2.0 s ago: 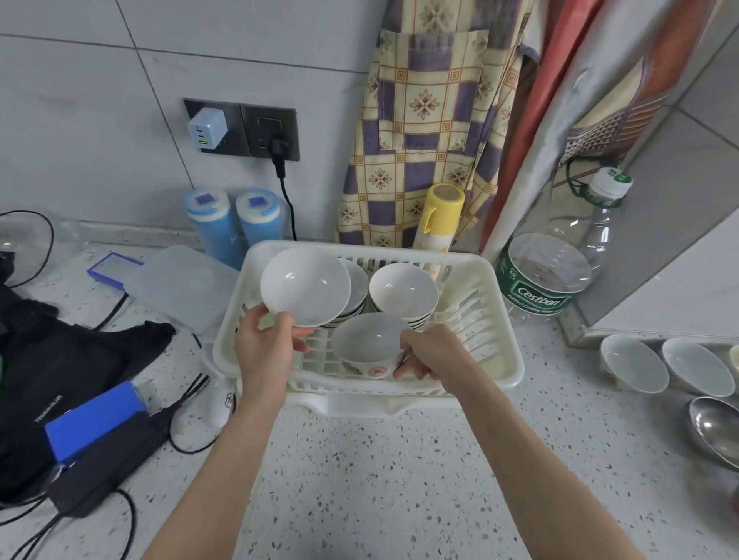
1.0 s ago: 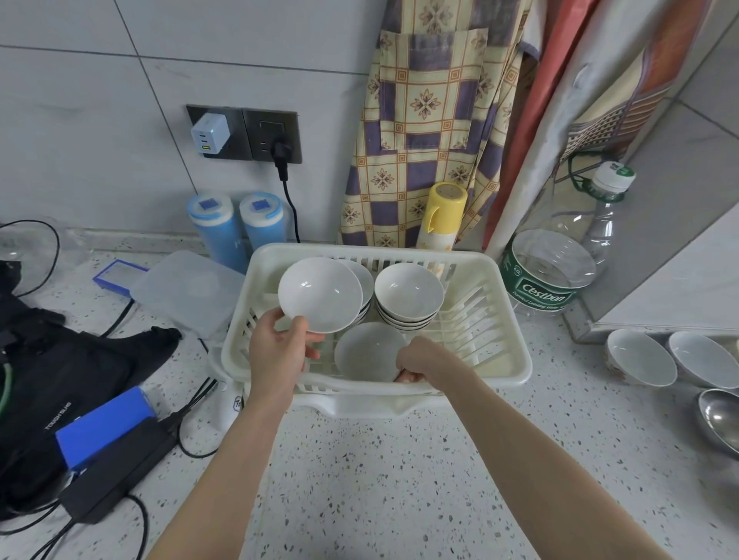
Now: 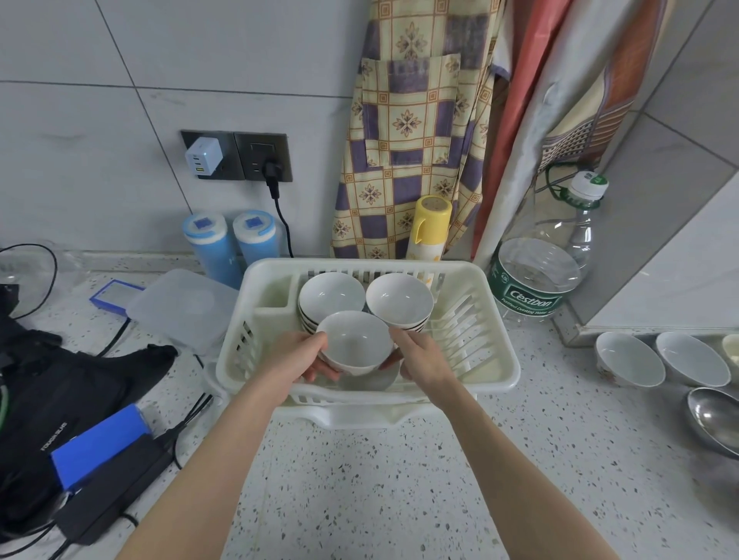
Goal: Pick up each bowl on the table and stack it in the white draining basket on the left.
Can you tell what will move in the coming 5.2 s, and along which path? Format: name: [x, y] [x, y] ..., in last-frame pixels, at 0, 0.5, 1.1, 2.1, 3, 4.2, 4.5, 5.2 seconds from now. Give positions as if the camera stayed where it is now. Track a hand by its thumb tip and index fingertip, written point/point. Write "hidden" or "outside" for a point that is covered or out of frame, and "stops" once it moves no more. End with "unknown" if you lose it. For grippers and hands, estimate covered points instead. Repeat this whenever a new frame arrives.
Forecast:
white ceramic bowl: [354, 342] [364, 361] [365, 360] [366, 361] [359, 359] stops
left hand: [322, 347]/[330, 353] [334, 359]/[328, 368] [333, 365]/[327, 366] [330, 360]/[322, 371] [330, 343]/[327, 339] outside/[711, 502] outside outside
right hand: [391, 337]/[384, 356] [399, 361]/[403, 374] [402, 373]/[395, 377] [403, 364]/[396, 360] [421, 336]/[409, 338] outside outside outside

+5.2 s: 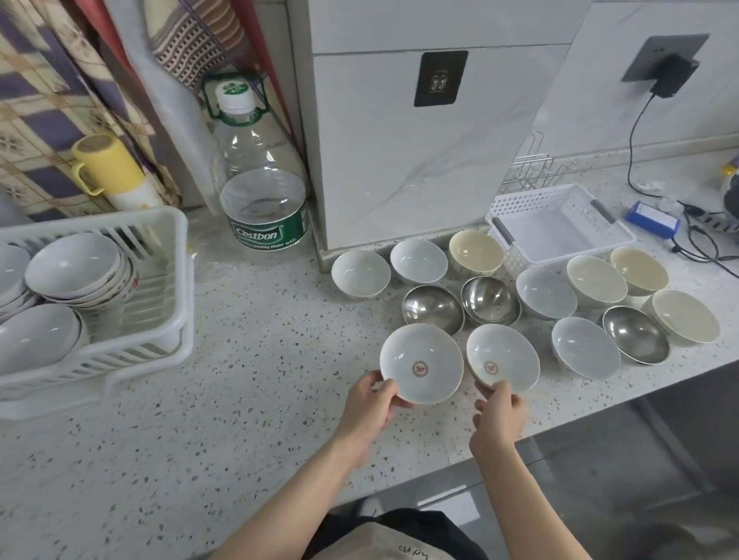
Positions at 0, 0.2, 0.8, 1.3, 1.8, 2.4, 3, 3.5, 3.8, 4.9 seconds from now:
white bowl with red emblem: [421, 364] [381, 346] [21, 333] outside outside outside outside outside outside [19, 334]
white bowl with red emblem: [502, 358] [450, 343] [186, 299] outside [3, 336] [17, 337] [27, 339] outside hidden hidden
left hand: [395, 390]/[402, 379] [348, 383]/[359, 374] outside/[19, 381] outside outside outside outside outside outside outside
right hand: [494, 389]/[494, 384] [444, 381]/[443, 377] [213, 329]/[207, 339] [21, 304]/[52, 282] [32, 318]/[45, 317] [49, 332]/[63, 327] [46, 335]/[61, 321] [7, 305]/[27, 328] [29, 331]/[19, 333] [50, 330]/[67, 312]

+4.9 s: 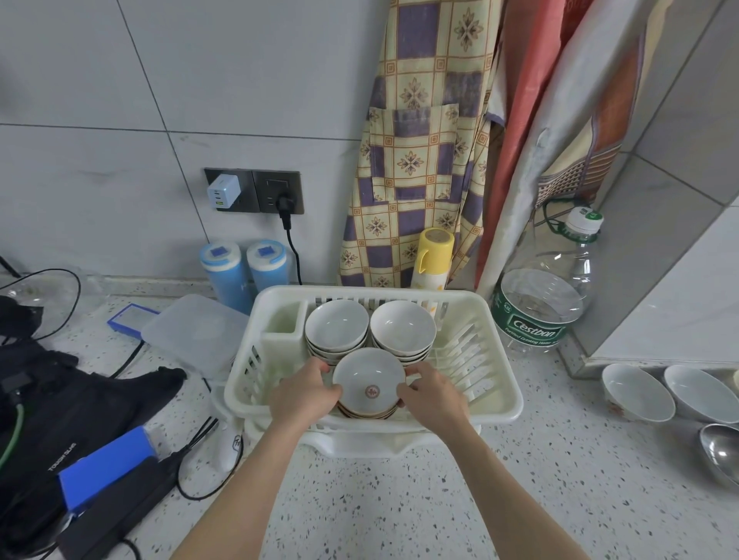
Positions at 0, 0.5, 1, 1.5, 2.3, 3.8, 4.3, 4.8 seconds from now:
white bowl with red pattern outside: [637, 394] [637, 394] [637, 394] [637, 394] [637, 394] [628, 393] [571, 384] [389, 365]
pale white ceramic bowl: [701, 394] [701, 394] [701, 394] [701, 394] [701, 394] [694, 382] [663, 386] [495, 354]
left hand: [336, 379]/[324, 361] [340, 380]/[326, 363] [337, 365]/[332, 347] [523, 461]/[536, 463] [654, 456]/[645, 456] [638, 426]/[638, 420] [577, 424]/[586, 415] [383, 404]/[390, 390]
right hand: [402, 386]/[401, 370] [396, 381]/[402, 367] [453, 362]/[442, 360] [629, 443]/[614, 442] outside outside [703, 413]/[714, 429] [533, 373]/[536, 394]

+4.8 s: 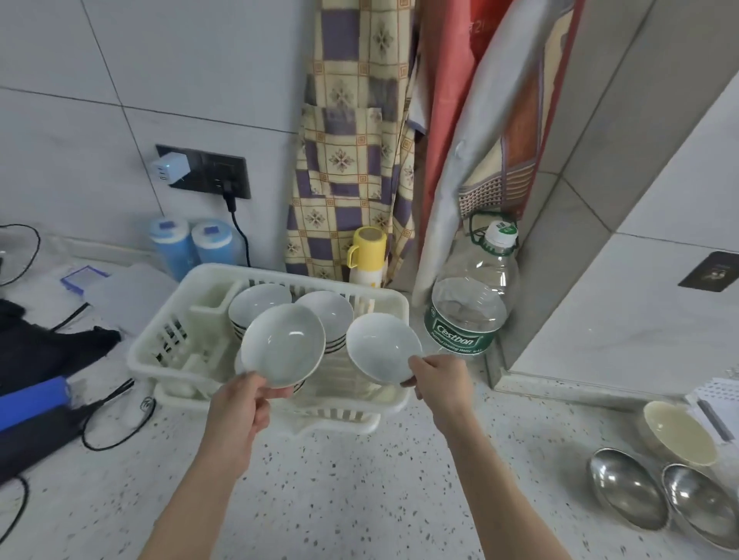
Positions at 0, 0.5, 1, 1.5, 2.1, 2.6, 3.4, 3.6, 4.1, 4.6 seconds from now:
white bowl with red pattern outside: [283, 345] [258, 316] [269, 317] [265, 315] [269, 318] [334, 343] [345, 365] [342, 370] [338, 373] [338, 375]
pale white ceramic bowl: [383, 348] [351, 369] [336, 375] [334, 376] [334, 376] [340, 387] hidden hidden hidden hidden
left hand: [263, 378]/[276, 368] [238, 347]/[247, 344] [247, 346]/[254, 345] [246, 345]/[254, 342] [248, 347]/[258, 344] [300, 355]/[312, 355] [322, 370]/[323, 368] [313, 382]/[313, 395] [311, 390]/[305, 401] [318, 386]/[319, 382]
right hand: [417, 370]/[413, 390] [383, 366]/[387, 379] [369, 379]/[370, 379] [369, 382]/[367, 383] [372, 370]/[372, 378] [381, 344]/[372, 343] [379, 370]/[377, 374] [375, 374]/[375, 382] [376, 381]/[377, 381] [376, 381]/[379, 374]

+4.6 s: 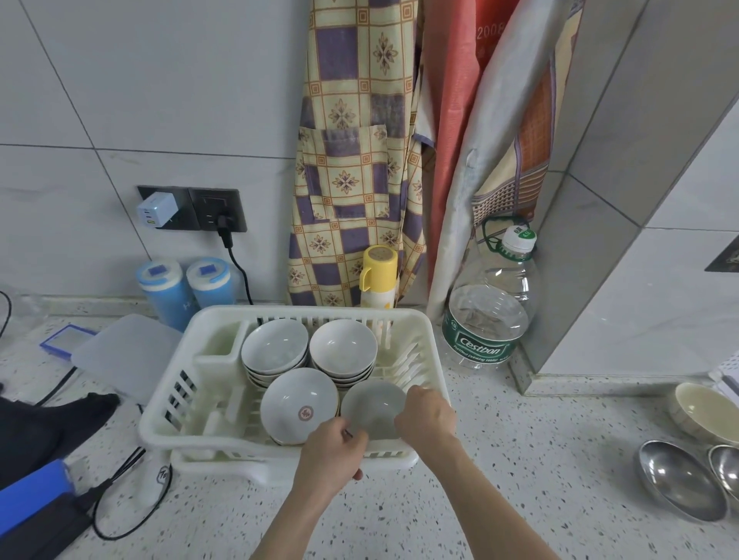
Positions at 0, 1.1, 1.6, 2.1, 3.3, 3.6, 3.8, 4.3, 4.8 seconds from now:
left hand: [358, 429]/[360, 426] [369, 439]/[359, 424] [525, 530]/[530, 521] outside outside outside outside outside outside
right hand: [413, 410]/[413, 400] [439, 421]/[425, 418] [619, 517]/[598, 509] outside/[732, 542] outside outside outside outside outside

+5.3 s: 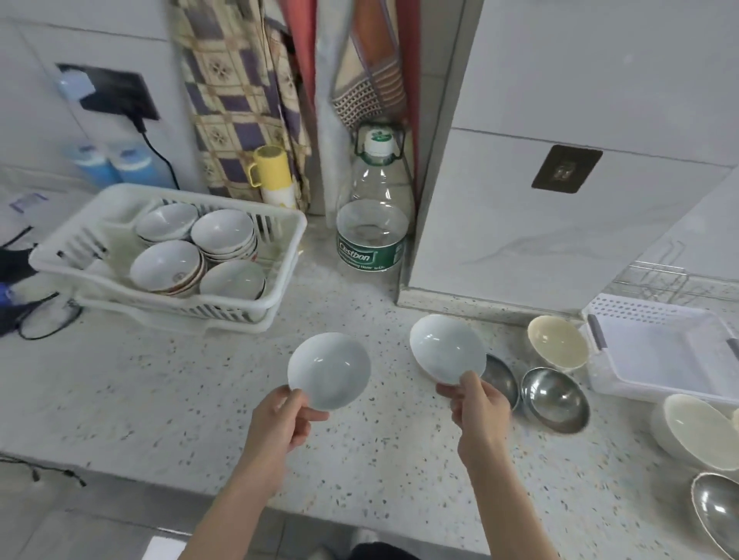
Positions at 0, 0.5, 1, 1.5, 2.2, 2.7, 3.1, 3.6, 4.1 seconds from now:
bluish-white bowl: [329, 371] [245, 324] [133, 276] [110, 238] [137, 218] [141, 219] [151, 224] [180, 238] [204, 256]
bluish-white bowl: [448, 349] [385, 309] [275, 270] [229, 260] [231, 274] [231, 277] [237, 279] [228, 282] hidden
left hand: [304, 398]/[313, 387] [229, 357]/[237, 349] [130, 306]/[144, 304] [116, 267]/[128, 261] [143, 248]/[151, 245] [144, 246]/[155, 247] [150, 249]/[167, 246] [174, 259]/[185, 257] [199, 267]/[207, 277]
right hand: [461, 382]/[448, 382] [404, 335]/[393, 339] [295, 292]/[283, 298] [253, 267]/[246, 286] [254, 279]/[258, 295] [257, 289]/[258, 295] [254, 281]/[269, 270] [261, 254]/[252, 269] [255, 277]/[245, 270]

